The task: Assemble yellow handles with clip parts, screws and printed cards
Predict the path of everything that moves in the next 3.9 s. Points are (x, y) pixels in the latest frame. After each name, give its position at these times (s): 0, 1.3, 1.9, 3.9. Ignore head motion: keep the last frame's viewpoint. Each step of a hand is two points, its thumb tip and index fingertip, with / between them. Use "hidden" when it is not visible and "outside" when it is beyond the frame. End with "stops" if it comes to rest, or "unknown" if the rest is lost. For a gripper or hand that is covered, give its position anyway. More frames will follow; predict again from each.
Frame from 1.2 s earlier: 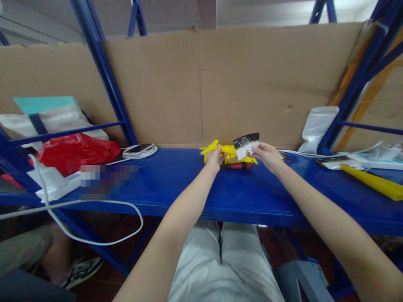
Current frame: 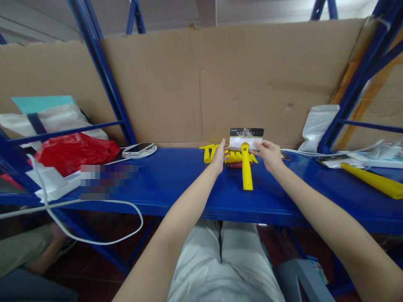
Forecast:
yellow scraper handle: (247, 169) (245, 171) (246, 171) (374, 181)
black and white printed card: (246, 139) (240, 143) (237, 141) (344, 154)
left hand: (224, 139)/(229, 143) (239, 149)/(240, 147) (238, 148)/(238, 147) (234, 153)/(236, 149)
right hand: (253, 140)/(253, 142) (251, 145)/(254, 139) (237, 156)/(241, 144) (351, 167)/(342, 163)

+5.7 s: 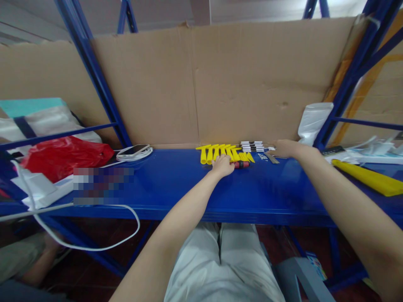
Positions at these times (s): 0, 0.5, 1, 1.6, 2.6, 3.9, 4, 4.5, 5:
yellow scraper handle: (222, 151) (222, 151) (222, 151) (217, 152) (251, 145) (223, 158) (219, 160) stops
left hand: (234, 164)/(233, 161) (224, 161)/(226, 158) (225, 161)/(223, 156) (218, 153)/(221, 149) (234, 155)/(241, 144) (229, 155)/(226, 155) (227, 154)/(224, 154) (229, 156)/(226, 156) (229, 156)/(226, 156)

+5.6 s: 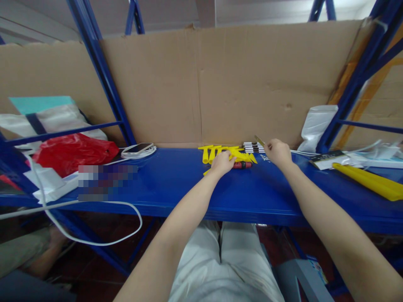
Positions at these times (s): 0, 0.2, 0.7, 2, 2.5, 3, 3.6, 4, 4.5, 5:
yellow scraper handle: (221, 163) (222, 163) (222, 163) (223, 163) (223, 162) (223, 163) (229, 164) (229, 164) (228, 164) (223, 164)
metal scraper blade: (261, 142) (246, 147) (244, 152) (241, 149) (241, 151) (242, 151) (251, 155) (251, 156) (252, 156) (245, 157)
left hand: (234, 157)/(231, 156) (236, 157)/(233, 156) (235, 157)/(233, 154) (237, 156)/(242, 150) (235, 157)/(239, 150) (237, 157)/(240, 150) (245, 160)/(251, 153) (246, 162)/(252, 154) (243, 162)/(249, 154) (235, 160)/(239, 151)
right hand: (266, 146)/(266, 148) (251, 149)/(251, 152) (246, 153)/(246, 157) (243, 151)/(243, 150) (243, 154)/(243, 154) (244, 153)/(245, 156) (249, 149)/(248, 152) (248, 150)/(249, 153) (251, 148)/(249, 154) (255, 160)/(257, 161)

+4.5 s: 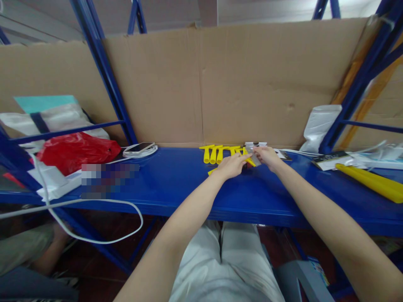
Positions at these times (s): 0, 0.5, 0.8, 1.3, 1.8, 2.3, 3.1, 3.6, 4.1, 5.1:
metal scraper blade: (253, 156) (247, 157) (246, 156) (246, 155) (247, 157) (255, 164) (254, 157) (252, 156) (253, 157) (255, 160)
yellow clamp plate: hidden (254, 157) (256, 157) (263, 152) (256, 149) (252, 156) (250, 157) (248, 156) (249, 158) (251, 161)
left hand: (244, 162)/(251, 154) (237, 160)/(240, 151) (237, 160)/(241, 152) (238, 160)/(242, 152) (239, 162)/(241, 147) (245, 165)/(246, 151) (244, 162)/(246, 156) (242, 162)/(243, 157) (242, 162)/(244, 156) (246, 165)/(248, 161)
right hand: (253, 148)/(251, 154) (256, 161)/(258, 162) (259, 159)/(261, 158) (269, 142)/(268, 144) (258, 149)/(258, 146) (250, 150)/(253, 151) (251, 150)/(255, 153) (270, 160)/(264, 160) (262, 163)/(263, 164) (254, 151)/(254, 153)

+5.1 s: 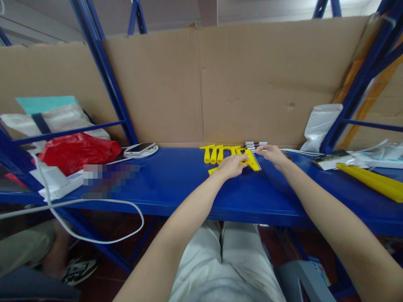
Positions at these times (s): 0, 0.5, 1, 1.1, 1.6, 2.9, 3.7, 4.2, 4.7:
yellow clamp plate: (252, 160) (253, 163) (248, 156) (247, 155) (245, 153) (235, 151) (240, 150) (238, 148) (236, 145)
small silver screw: hidden hidden hidden hidden hidden (264, 157) (248, 151) (247, 149) (244, 147)
left hand: (246, 165)/(249, 160) (247, 165)/(250, 161) (242, 162)/(245, 156) (241, 161)/(244, 151) (235, 160)/(239, 145) (236, 157)/(235, 155) (241, 160)/(240, 157) (241, 159)/(240, 156) (239, 156)/(238, 154)
right hand: (254, 151)/(255, 153) (249, 153)/(251, 153) (246, 157)/(250, 159) (245, 157)/(249, 159) (249, 148)/(247, 152) (266, 159)/(264, 162) (248, 151)/(247, 153) (248, 150)/(247, 152) (247, 149)/(243, 149)

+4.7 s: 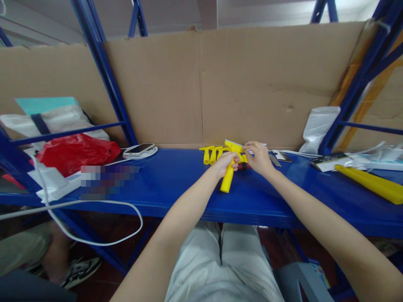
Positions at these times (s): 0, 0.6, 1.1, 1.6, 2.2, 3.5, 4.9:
yellow clamp plate: (235, 147) (232, 146) (233, 146) (232, 146) (233, 147) (223, 148) (224, 149)
red and black screwdriver: (241, 166) (241, 166) (241, 166) (241, 166) (241, 166) (240, 166) (263, 141)
left hand: (238, 158)/(237, 155) (236, 156)/(235, 154) (236, 155)/(235, 154) (236, 156)/(236, 154) (237, 157)/(236, 155) (229, 154)/(228, 153) (231, 156)/(228, 155)
right hand: (246, 151)/(242, 150) (245, 155)/(238, 149) (245, 155)/(238, 148) (246, 156)/(239, 149) (248, 155)/(239, 150) (244, 171)/(244, 166) (282, 126)/(283, 138)

